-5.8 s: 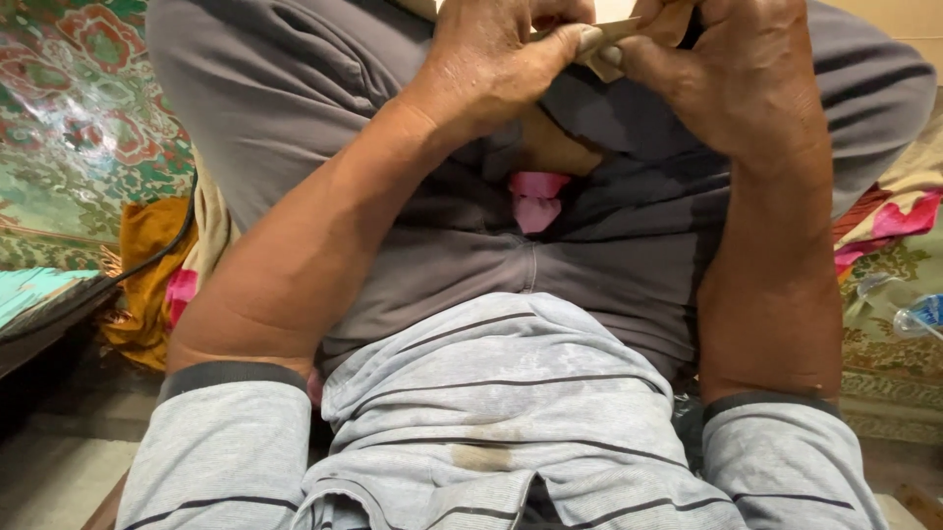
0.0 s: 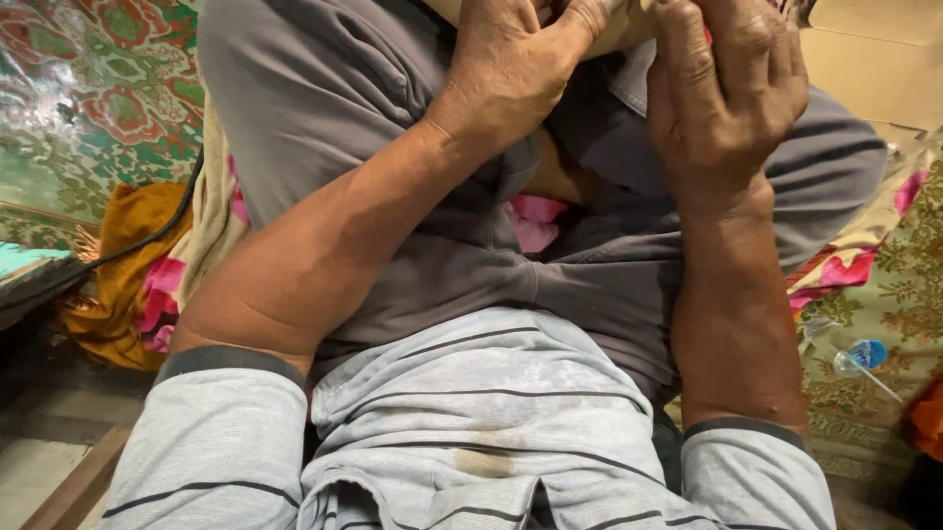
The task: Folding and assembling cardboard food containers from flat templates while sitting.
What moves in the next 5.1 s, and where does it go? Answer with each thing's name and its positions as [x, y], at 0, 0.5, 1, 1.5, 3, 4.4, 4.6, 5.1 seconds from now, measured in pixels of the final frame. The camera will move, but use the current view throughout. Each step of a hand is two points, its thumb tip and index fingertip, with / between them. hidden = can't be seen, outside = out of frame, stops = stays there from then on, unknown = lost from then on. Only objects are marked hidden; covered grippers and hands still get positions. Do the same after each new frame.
brown cardboard food container: [611, 22] [617, 9] [618, 9] outside outside outside outside outside
left hand: outside/[594, 22] outside/[568, 29] outside/[599, 11] outside/[663, 5] outside outside/[707, 3] outside/[711, 8] [723, 18]/[696, 33]
right hand: [672, 27]/[673, 2] [685, 13]/[665, 4] [707, 1]/outside outside outside outside outside outside

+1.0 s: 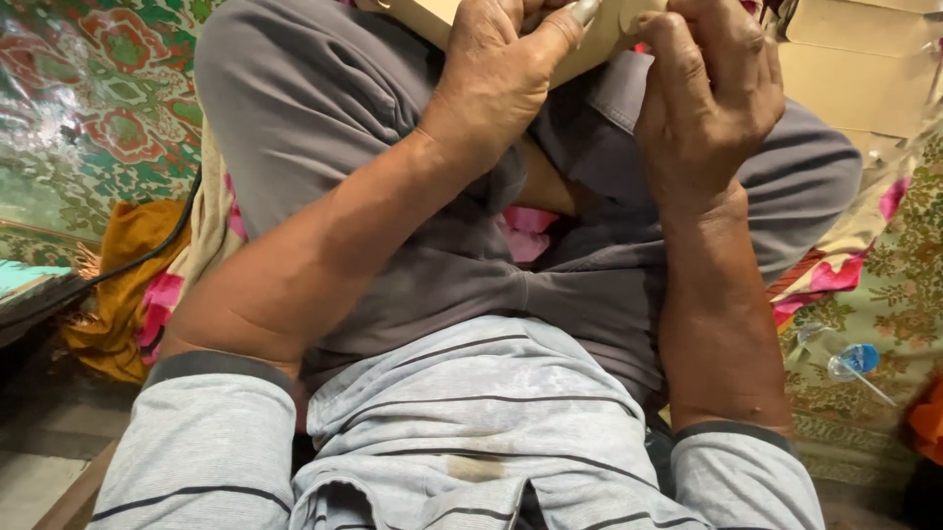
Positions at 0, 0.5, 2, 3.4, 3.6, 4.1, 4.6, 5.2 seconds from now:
brown cardboard food container: [597, 32] outside outside outside outside outside outside outside
left hand: outside/[579, 35] [638, 22]/[637, 29] [694, 15]/[695, 20] [689, 23]/[681, 25] [691, 19]/[685, 30] [695, 41]/[671, 54] [684, 35]/[664, 56] [683, 62]/[669, 79]
right hand: [678, 25]/[645, 21] [715, 24]/[681, 18] outside outside outside outside outside [763, 14]/outside

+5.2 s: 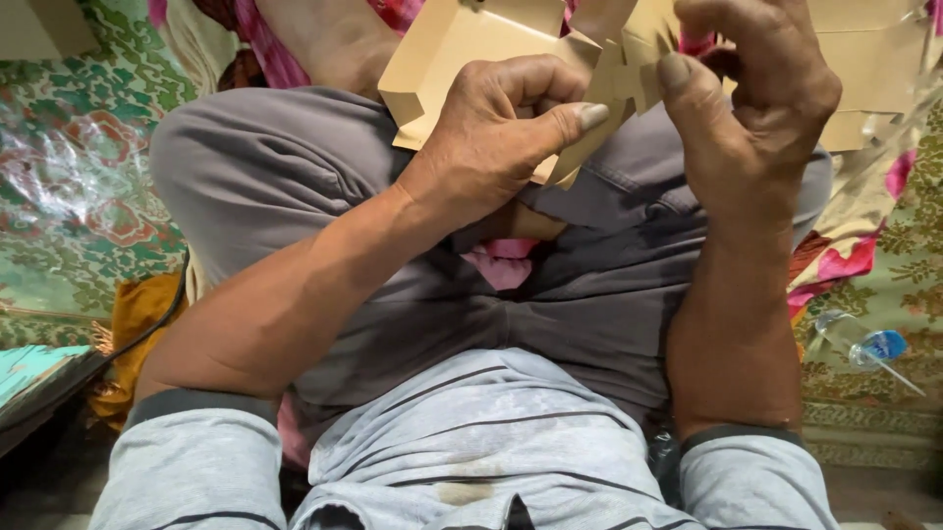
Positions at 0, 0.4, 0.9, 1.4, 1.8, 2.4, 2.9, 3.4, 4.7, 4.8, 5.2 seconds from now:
brown cardboard food container: [538, 52] [516, 56] [513, 56] [506, 52] [512, 66] [529, 69] [534, 53] [604, 41] [571, 97] [554, 138] [544, 124]
left hand: [600, 109]/[590, 125] [594, 124]/[583, 139] [588, 132]/[584, 145] [588, 117]/[581, 130] [582, 176]/[594, 184] [513, 233]/[540, 235] [562, 211]/[552, 226] [570, 170]/[560, 175] [454, 190]/[391, 91] [454, 226]/[404, 123] [508, 222]/[417, 107]
right hand: [671, 53]/[688, 8] [647, 55]/[638, 47] [641, 67]/[656, 69] [621, 76]/[653, 92] [728, 26]/[724, 13] outside [698, 74]/[703, 43] [774, 116]/[761, 77] [684, 218]/[664, 238] [657, 246]/[643, 255] [639, 223]/[631, 211]

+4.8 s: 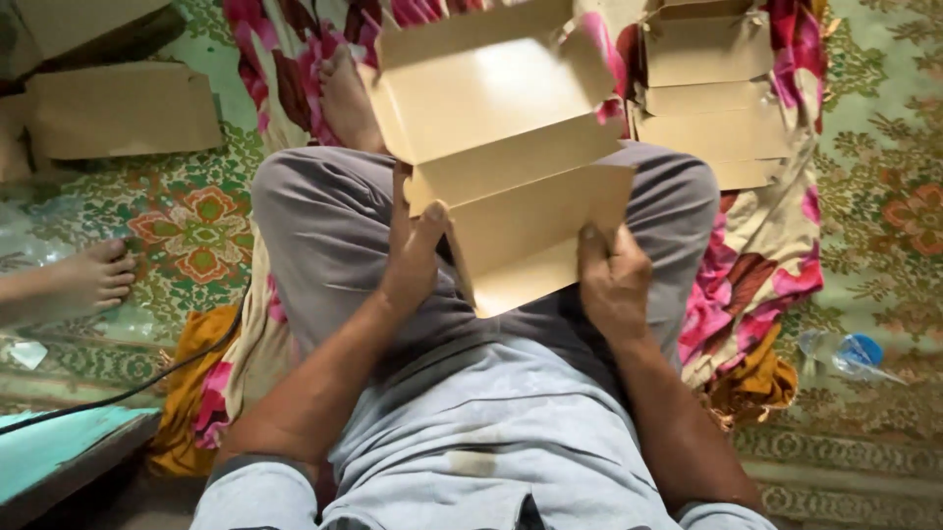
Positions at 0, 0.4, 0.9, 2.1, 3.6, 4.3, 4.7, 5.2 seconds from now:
brown cardboard food container: [508, 147] [503, 143] [522, 150] [557, 177] [625, 145] [563, 275] [559, 251] [559, 253]
left hand: [446, 202]/[413, 146] [484, 204]/[421, 133] [459, 187]/[444, 135] [479, 189]/[492, 172] [493, 215]/[501, 187] [487, 221]/[504, 218] [497, 215]/[511, 208] [523, 355]/[501, 333]
right hand: [598, 224]/[591, 236] [585, 215]/[581, 213] [576, 239]/[581, 230] [643, 190]/[632, 169] [681, 199]/[687, 175] [777, 262]/[771, 243] [574, 298]/[589, 247] [668, 243]/[658, 200]

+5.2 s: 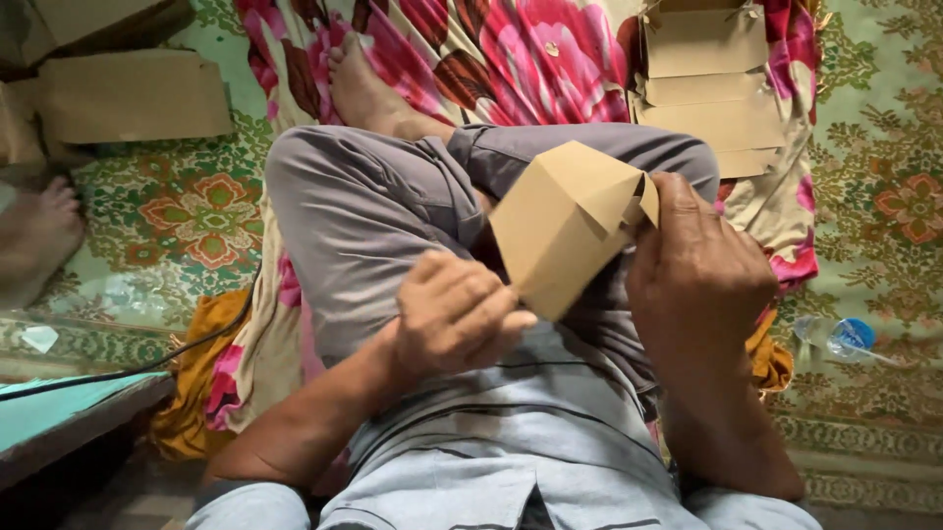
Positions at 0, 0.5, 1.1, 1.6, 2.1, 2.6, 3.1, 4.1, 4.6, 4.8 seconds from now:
brown cardboard food container: [567, 224] [547, 184] [468, 185] [519, 222] [517, 227] [509, 236] [518, 235] [517, 244] stops
left hand: [535, 320]/[513, 300] [584, 305]/[589, 302] [482, 176]/[490, 206] [525, 211]/[537, 250] [537, 233]/[532, 275] [532, 246]/[511, 283] [541, 255]/[511, 294] [538, 269]/[541, 287] [542, 278]/[538, 300] [547, 280]/[516, 308]
right hand: [670, 213]/[661, 171] [641, 170]/[650, 135] [522, 279]/[545, 218] [590, 249]/[590, 205] [580, 265]/[579, 255] [565, 249]/[565, 254] [573, 261]/[571, 261] [573, 266]/[575, 275] stops

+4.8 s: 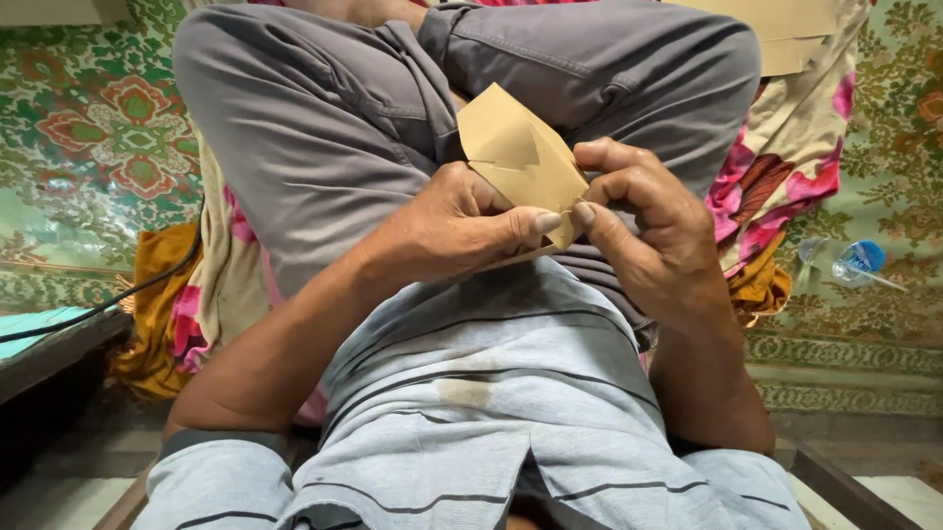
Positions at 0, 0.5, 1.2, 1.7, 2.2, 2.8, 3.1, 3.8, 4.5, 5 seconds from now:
left hand: [549, 218]/[511, 251] [546, 209]/[523, 242] [530, 203]/[546, 209] [533, 210]/[536, 223] [543, 219]/[558, 219] [546, 229]/[559, 225] [547, 230]/[549, 240] [537, 211]/[548, 207] [539, 232]/[546, 224] [538, 231]/[539, 222]
right hand: [581, 205]/[581, 208] [583, 194]/[587, 205] [570, 210]/[569, 210] [568, 213]/[574, 217] [565, 219]/[572, 216] [587, 230]/[589, 221] [583, 220]/[588, 223] [576, 195]/[589, 204] [570, 215]/[574, 216] [558, 211]/[580, 203]

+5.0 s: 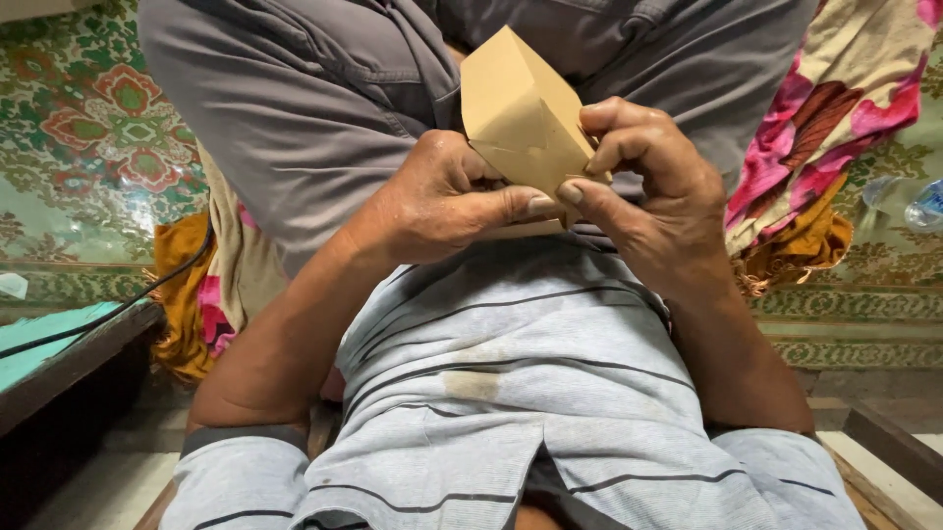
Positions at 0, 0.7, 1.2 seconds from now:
brown cardboard food container: [526, 125] [509, 115] [480, 119]
left hand: [547, 206]/[549, 194] [547, 173]/[562, 152] [490, 164]/[495, 154]
right hand: [569, 181]/[594, 170] [570, 160]/[583, 151] [606, 135]/[611, 116]

